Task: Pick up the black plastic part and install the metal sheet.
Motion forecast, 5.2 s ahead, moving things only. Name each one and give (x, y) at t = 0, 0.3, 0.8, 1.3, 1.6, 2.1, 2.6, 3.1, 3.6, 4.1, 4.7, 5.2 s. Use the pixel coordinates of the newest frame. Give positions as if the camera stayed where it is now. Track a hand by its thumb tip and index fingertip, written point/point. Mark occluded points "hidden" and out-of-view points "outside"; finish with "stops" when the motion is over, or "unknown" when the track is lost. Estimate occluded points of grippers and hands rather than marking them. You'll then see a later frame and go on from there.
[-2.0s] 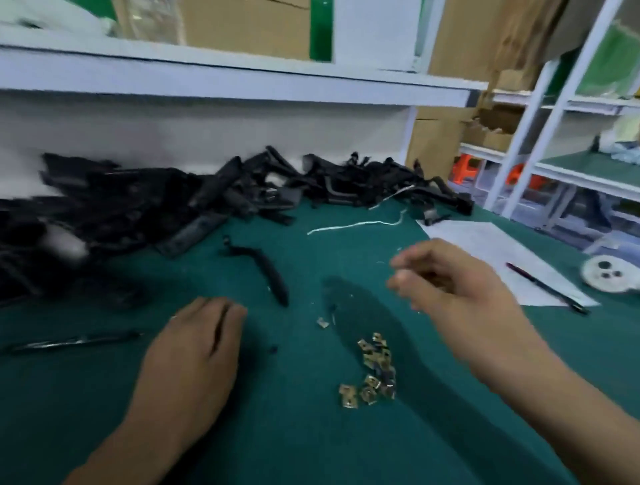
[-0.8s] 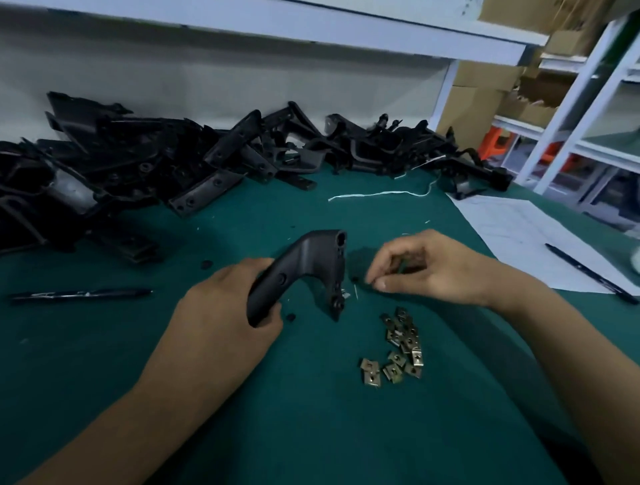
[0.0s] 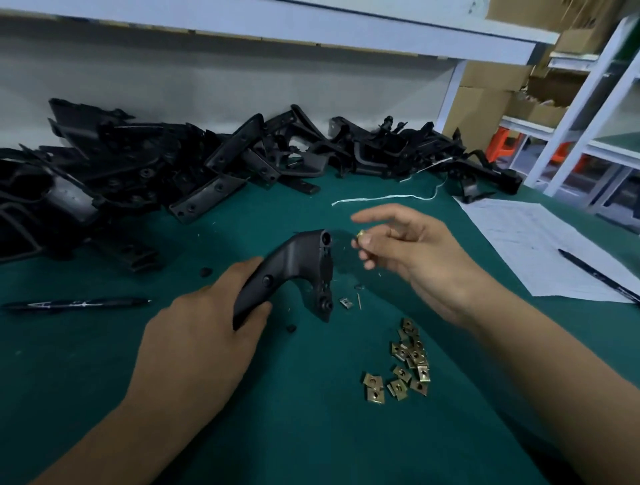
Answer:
black plastic bracket: (292, 263) (298, 259) (299, 263) (278, 252) (279, 253) (282, 250) (287, 253) (289, 251) (289, 252) (296, 254) stops
brass metal clip: (360, 235) (353, 240) (339, 251) (308, 227) (310, 229) (311, 229) (316, 234) (317, 233) (317, 233) (321, 232) (329, 238) (332, 238)
silvery metal clip: (346, 303) (346, 303) (346, 303) (344, 289) (343, 281) (340, 264) (338, 266) (336, 270) (335, 269) (339, 272) (338, 280) (335, 278)
left hand: (271, 304)/(265, 260) (276, 300)/(274, 248) (279, 309)/(280, 250) (265, 291)/(262, 255) (264, 289)/(260, 255) (265, 290)/(261, 256) (267, 293)/(265, 260) (267, 294)/(263, 258) (271, 296)/(266, 257) (270, 302)/(271, 255) (275, 305)/(273, 257) (278, 300)/(277, 254)
right hand: (364, 247)/(356, 227) (353, 238)/(340, 247) (349, 247)/(339, 262) (339, 300)/(334, 293) (346, 307)/(354, 298) (345, 276)/(337, 260) (341, 282)/(343, 264) (344, 281)/(338, 259) (340, 285)/(342, 256) (346, 276)/(332, 255) (336, 282)/(327, 282) (340, 266)/(321, 260)

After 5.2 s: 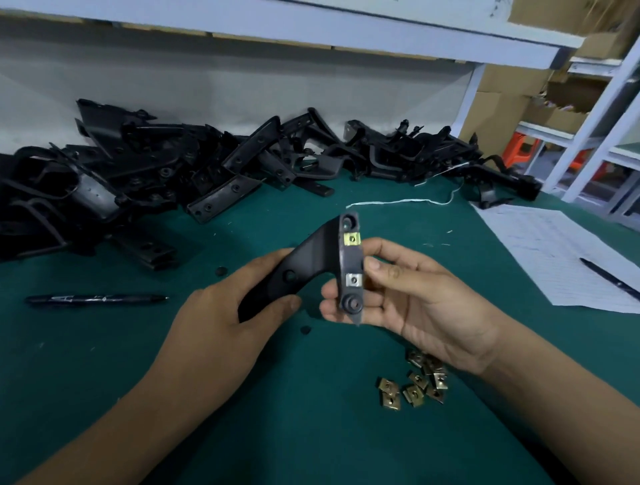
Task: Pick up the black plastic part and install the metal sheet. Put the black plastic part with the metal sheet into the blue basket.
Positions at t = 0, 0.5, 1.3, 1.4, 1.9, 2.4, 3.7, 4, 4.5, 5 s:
black plastic bracket: (223, 198) (223, 198) (223, 198) (223, 198) (223, 198) (210, 197) (300, 258) (292, 257) stops
brass metal clip: hidden hidden hidden hidden hidden hidden hidden (389, 393) (370, 294) (362, 283)

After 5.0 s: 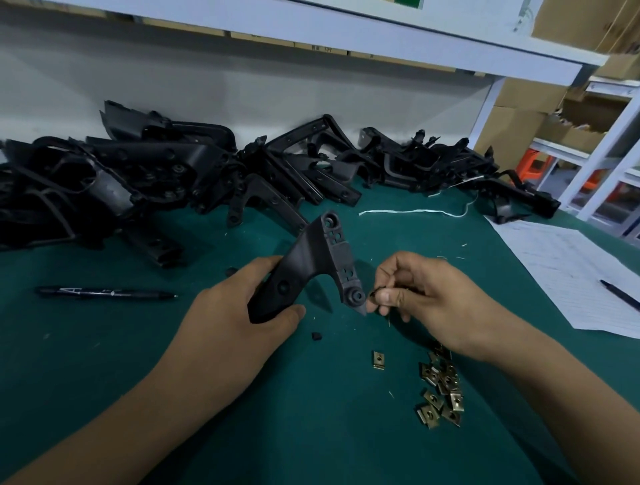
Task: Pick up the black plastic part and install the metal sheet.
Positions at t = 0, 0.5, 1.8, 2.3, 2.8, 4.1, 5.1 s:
black plastic bracket: (305, 262) (296, 253) (286, 275) (305, 285) (318, 274) (317, 283) (289, 260)
brass metal clip: (374, 294) (366, 280) (315, 309) (344, 276) (370, 246) (352, 261) (316, 222)
brass metal clip: hidden hidden hidden (317, 332) (317, 332) (317, 332) (343, 304)
left hand: (302, 308)/(297, 270) (300, 300)/(291, 271) (302, 313)/(305, 308) (312, 321)/(309, 314) (321, 321)/(317, 234) (298, 322)/(310, 240) (302, 294)/(280, 229)
right hand: (379, 294)/(380, 294) (372, 287)/(370, 279) (329, 307)/(318, 294) (359, 280)/(348, 266) (384, 246)/(378, 236) (363, 252)/(377, 255) (345, 300)/(345, 287)

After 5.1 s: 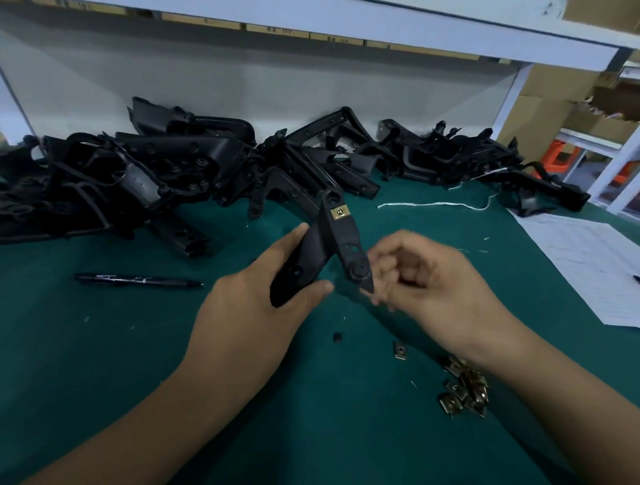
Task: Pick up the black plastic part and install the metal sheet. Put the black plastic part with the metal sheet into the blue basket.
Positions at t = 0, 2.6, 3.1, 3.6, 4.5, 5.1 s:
black plastic bracket: (316, 248) outside hidden hidden hidden hidden
black plastic bracket: (283, 187) (283, 187) (283, 187) (283, 187) (291, 216) (330, 243)
right hand: (368, 290)/(368, 277) outside outside outside (330, 276)/(337, 305) (466, 340)/(452, 270)

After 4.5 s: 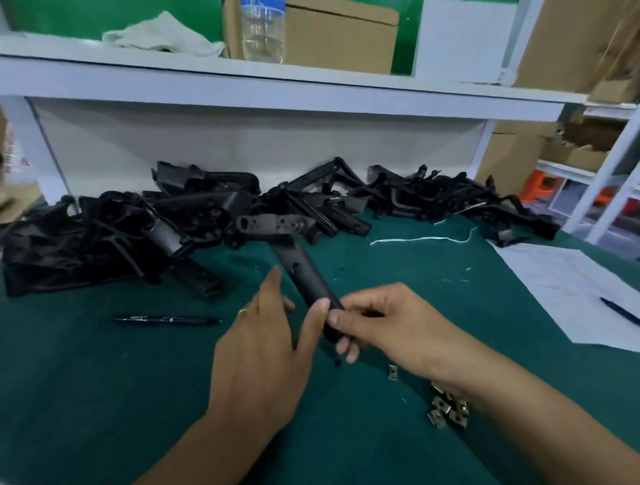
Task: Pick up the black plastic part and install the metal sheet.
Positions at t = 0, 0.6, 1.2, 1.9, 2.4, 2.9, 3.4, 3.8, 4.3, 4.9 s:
black plastic bracket: (295, 262) (335, 285) (317, 280) (320, 284) (312, 281) (312, 280) (314, 283) (315, 284) (318, 288) (332, 295)
brass metal clip: hidden hidden hidden hidden hidden hidden (390, 313) (386, 316) (385, 318) (374, 288)
pile of brass metal clips: (447, 407) (447, 407) (426, 367) (400, 318) (405, 331) stops
left hand: (324, 302)/(281, 262) (324, 332)/(317, 313) (309, 324)/(300, 284) (313, 327)/(307, 281) (306, 325)/(299, 290) (305, 325)/(300, 295) (306, 326)/(301, 295) (306, 327)/(303, 299) (306, 330)/(302, 300) (314, 333)/(318, 285)
right hand: (329, 313)/(336, 337) (438, 362)/(428, 304) (338, 323)/(338, 296) (365, 331)/(375, 326) (400, 292)/(390, 298) (419, 310)/(390, 319) (393, 309)/(404, 310) (396, 307)/(395, 307) (385, 321)/(393, 320) (379, 297)/(378, 291)

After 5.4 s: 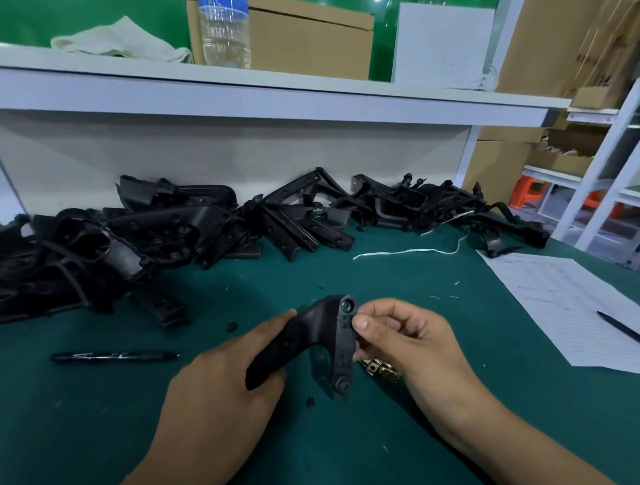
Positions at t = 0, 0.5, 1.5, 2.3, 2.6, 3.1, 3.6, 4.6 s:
black plastic bracket: (312, 328) (315, 335) (314, 341) (299, 320) (303, 321) (305, 324) (297, 316) (297, 314)
brass metal clip: (355, 316) (354, 321) (361, 325) (331, 298) (334, 301) (337, 306) (327, 294) (327, 293)
brass metal clip: (349, 339) (349, 339) (349, 339) (349, 339) (350, 342) (351, 345) (371, 311) (345, 328)
left hand: (291, 372)/(306, 307) (293, 374)/(309, 315) (290, 381)/(305, 320) (283, 367)/(285, 312) (283, 367)/(286, 311) (286, 370)/(289, 313) (283, 365)/(282, 310) (280, 363)/(280, 305)
right hand: (355, 323)/(354, 326) (362, 327)/(362, 326) (369, 333)/(365, 326) (387, 310)/(382, 312) (354, 341)/(341, 331) (357, 344)/(354, 342) (374, 313)/(364, 301) (358, 331)/(342, 317)

